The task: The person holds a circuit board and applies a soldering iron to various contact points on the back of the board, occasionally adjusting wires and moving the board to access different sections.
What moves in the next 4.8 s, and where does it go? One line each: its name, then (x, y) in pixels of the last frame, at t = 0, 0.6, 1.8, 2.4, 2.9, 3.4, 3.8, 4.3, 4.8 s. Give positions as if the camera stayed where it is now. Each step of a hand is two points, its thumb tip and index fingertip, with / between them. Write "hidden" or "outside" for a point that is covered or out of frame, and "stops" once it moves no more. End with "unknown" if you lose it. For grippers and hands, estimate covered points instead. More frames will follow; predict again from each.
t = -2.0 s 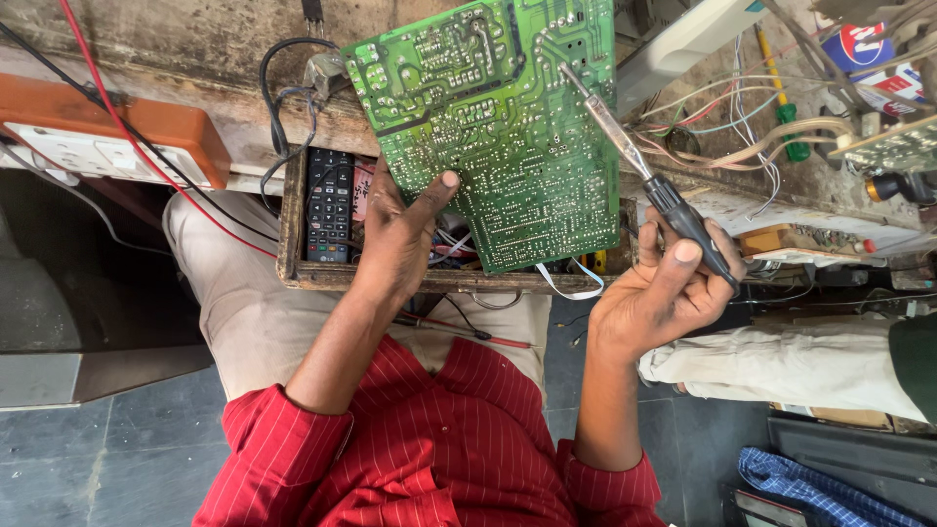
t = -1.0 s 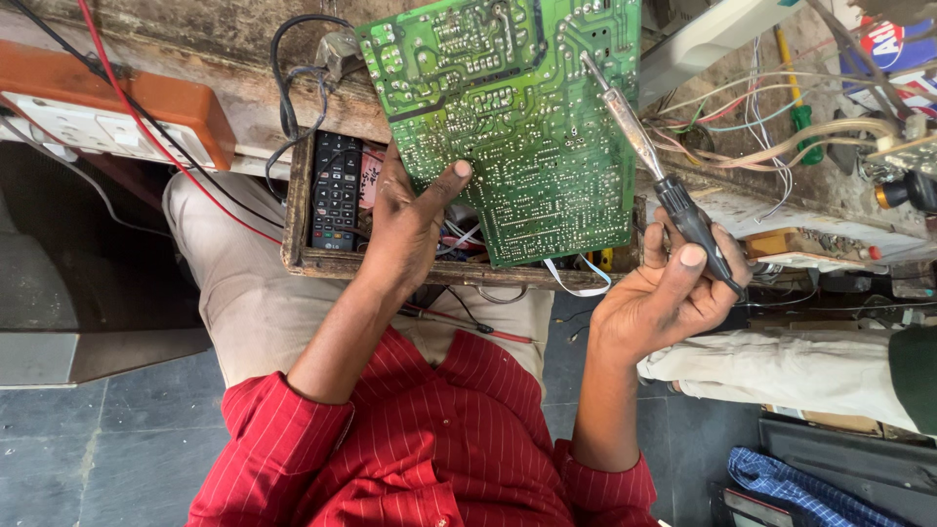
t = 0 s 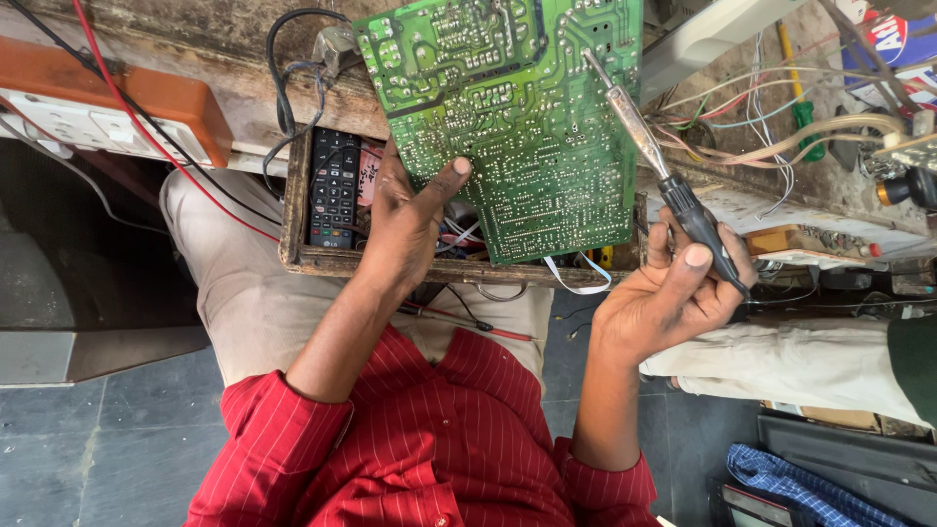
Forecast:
black-handled soldering iron: (668, 177) (666, 175) (671, 175) (672, 176) (685, 179) (684, 161) (650, 133) (622, 101) (620, 100)
right hand: (704, 248)/(725, 231) (700, 247)/(725, 230) (708, 248)/(732, 232) (711, 251)/(734, 232) (723, 254)/(745, 235) (727, 237)/(744, 218) (699, 210)/(721, 188) (674, 174)/(698, 149) (666, 177)/(699, 152)

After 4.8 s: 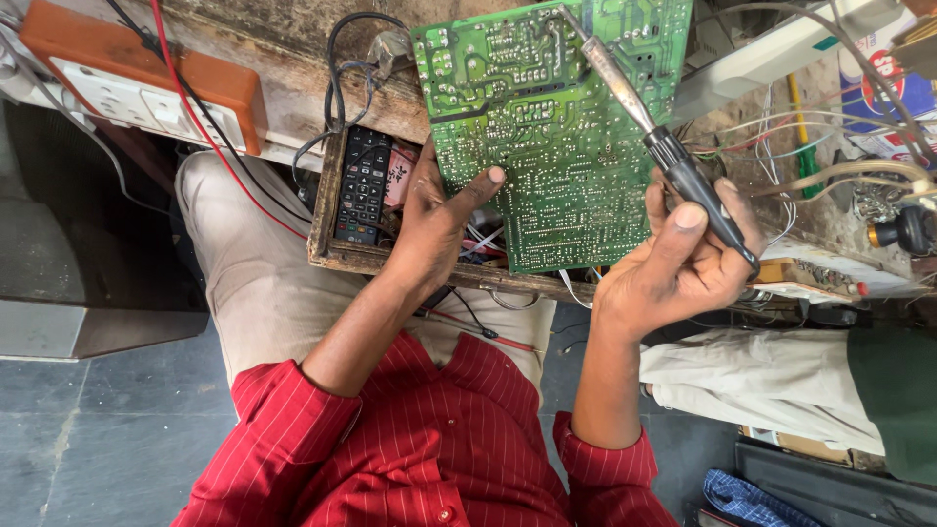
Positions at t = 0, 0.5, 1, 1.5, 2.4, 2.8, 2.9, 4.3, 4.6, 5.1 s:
black-handled soldering iron: (657, 135) (650, 143) (654, 139) (653, 138) (649, 142) (655, 140) (658, 139) (764, 243) (763, 263) (757, 280)
right hand: (697, 209)/(727, 189) (682, 214)/(719, 196) (694, 213)/(722, 195) (694, 213)/(722, 192) (690, 215)/(716, 197) (697, 213)/(723, 194) (698, 213)/(725, 195) (804, 317)/(815, 300) (802, 335)/(811, 320) (799, 349)/(807, 330)

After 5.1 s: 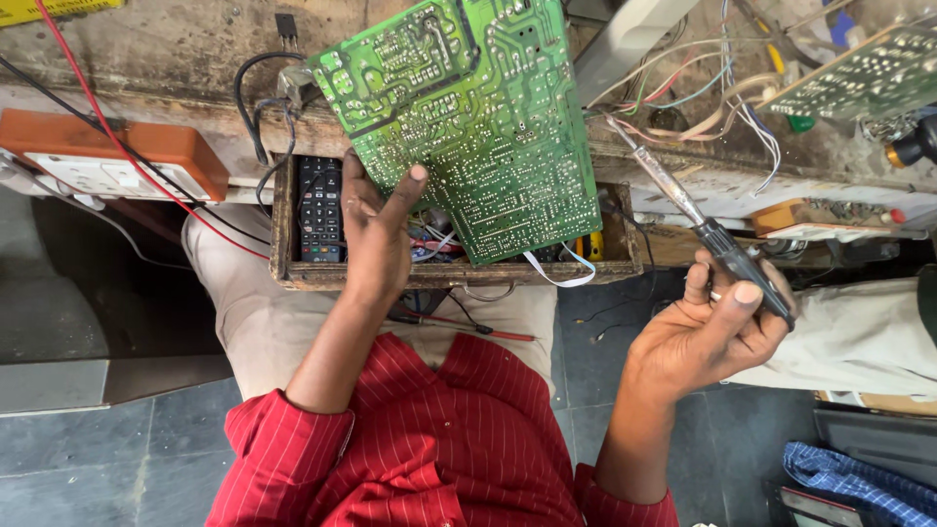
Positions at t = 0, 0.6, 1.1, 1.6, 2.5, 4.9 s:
green circuit board: (466, 114) (479, 130) stops
black-handled soldering iron: (701, 222) (715, 235) (720, 236) (751, 241) (763, 251) hidden
left hand: (419, 177)/(378, 131) (408, 222)/(337, 195) (446, 323)/(462, 282) (445, 335)/(462, 295) (409, 407)/(427, 372) (392, 233)/(391, 217)
right hand: (752, 287)/(766, 266) (766, 297)/(775, 274) (772, 300)/(785, 281) (802, 307)/(819, 285) (817, 317)/(829, 300) (682, 332)/(649, 313)

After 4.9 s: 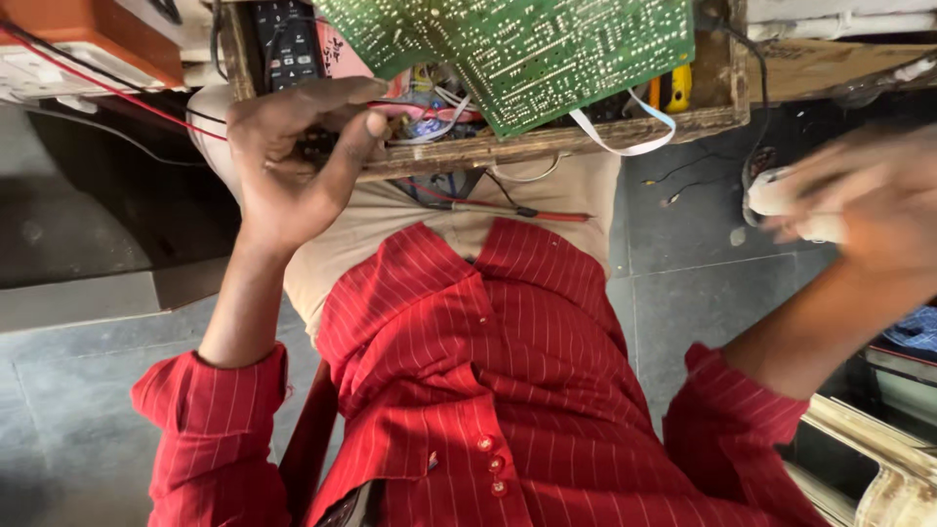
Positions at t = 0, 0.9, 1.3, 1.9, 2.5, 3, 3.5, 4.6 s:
black-handled soldering iron: hidden (689, 41) (893, 100) outside outside outside hidden hidden
left hand: (369, 117)/(364, 94) (358, 132)/(360, 103) (358, 128)/(357, 104) (330, 144)/(326, 118) (318, 138)/(314, 109) (327, 143)/(319, 121) (349, 131)/(341, 111) unknown
right hand: (802, 214)/(750, 189) (692, 62)/(719, 39) (877, 128)/(906, 115) outside outside outside outside (522, 220)/(498, 197)

